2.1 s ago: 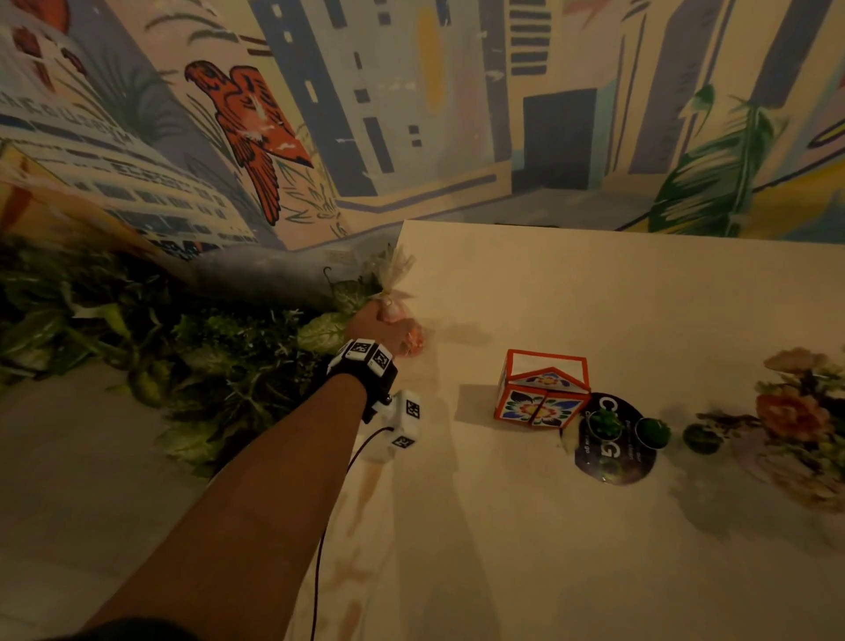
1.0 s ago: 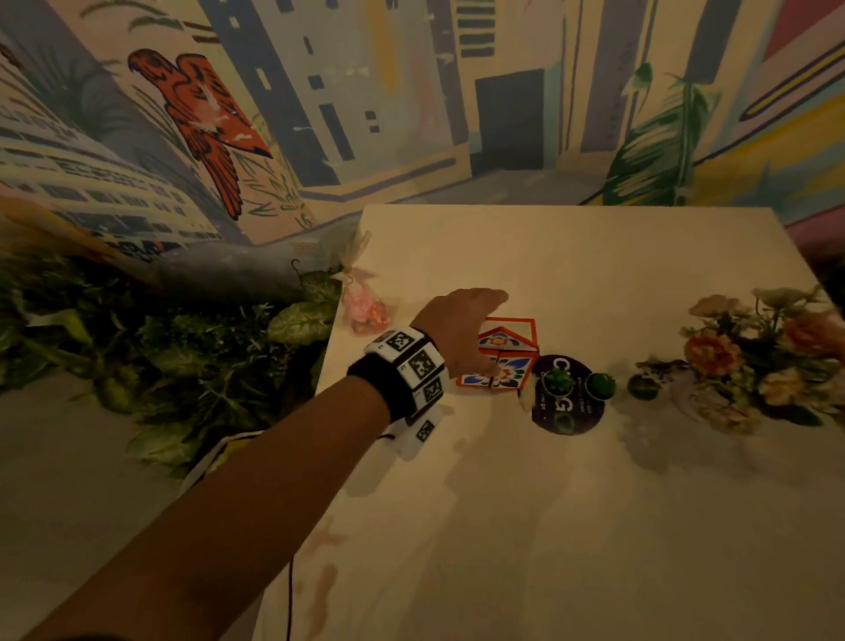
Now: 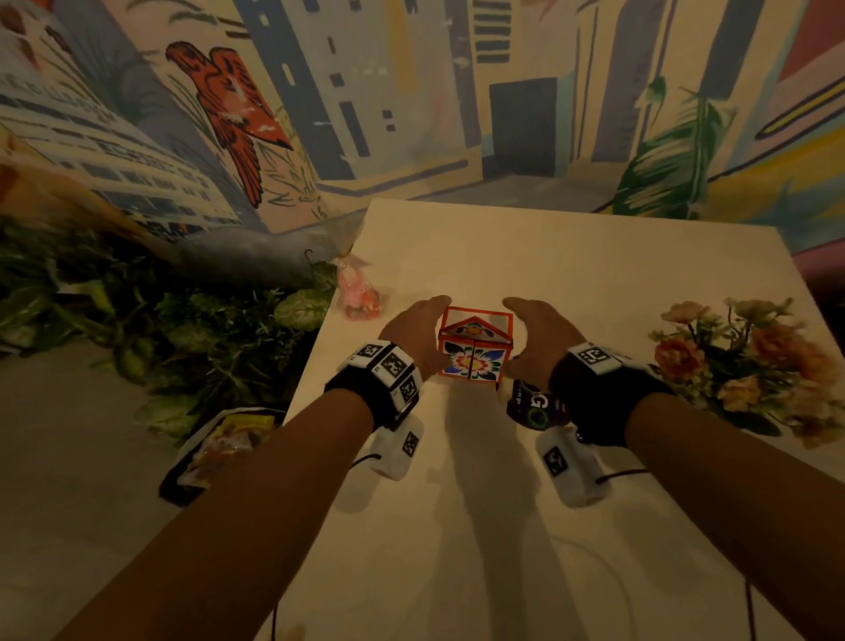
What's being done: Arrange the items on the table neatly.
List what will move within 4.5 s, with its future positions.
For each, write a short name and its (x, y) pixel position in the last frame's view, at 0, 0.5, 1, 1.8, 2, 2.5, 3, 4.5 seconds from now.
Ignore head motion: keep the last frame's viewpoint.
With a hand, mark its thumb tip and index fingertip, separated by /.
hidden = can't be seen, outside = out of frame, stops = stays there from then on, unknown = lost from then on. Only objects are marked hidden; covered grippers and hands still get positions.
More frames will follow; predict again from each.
red floral patterned box: (475, 346) (467, 338) (420, 292) stops
small green succulent: hidden hidden hidden hidden hidden (536, 379) hidden (473, 316)
small green succulent: (578, 386) (578, 386) (578, 386) (578, 386) (578, 386) (574, 385) hidden (496, 318)
left hand: (451, 359)/(444, 296) (445, 340)/(447, 295) (393, 289)/(403, 250) (398, 282)/(394, 226) (406, 269)/(408, 236) (538, 387)/(543, 352) (531, 371)/(537, 351) (441, 367)/(445, 354)
right hand: (498, 370)/(508, 299) (472, 349)/(474, 306) (419, 287)/(426, 262) (444, 287)/(456, 246) (477, 365)/(475, 345) (580, 429)/(573, 382) (556, 398)/(557, 380) (502, 321)/(501, 295)

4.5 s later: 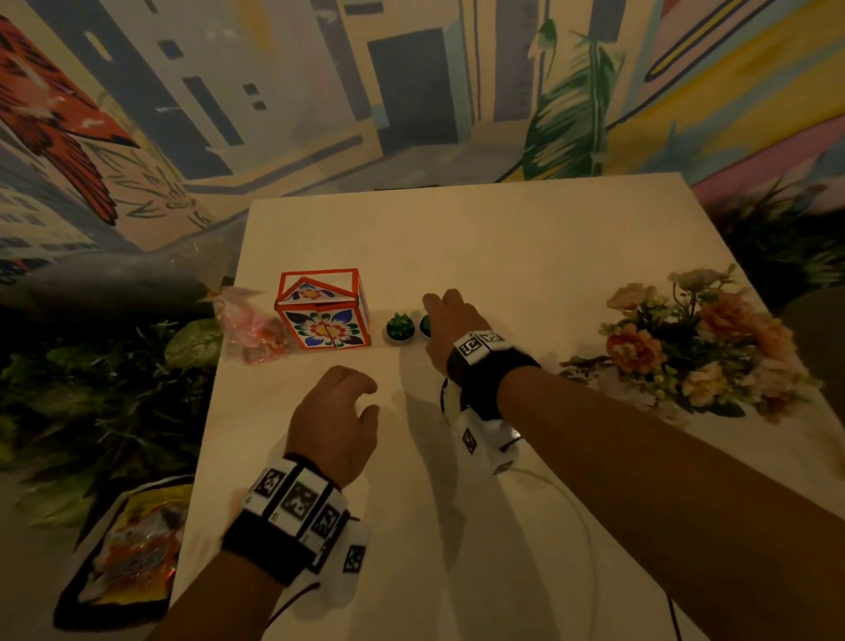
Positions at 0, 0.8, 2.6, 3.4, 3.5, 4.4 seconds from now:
tiny plant with figure topper: (581, 367) hidden (474, 312) stops
pot of peach flowers: (700, 346) (700, 346) (700, 346) (669, 344) (648, 332) (572, 280)

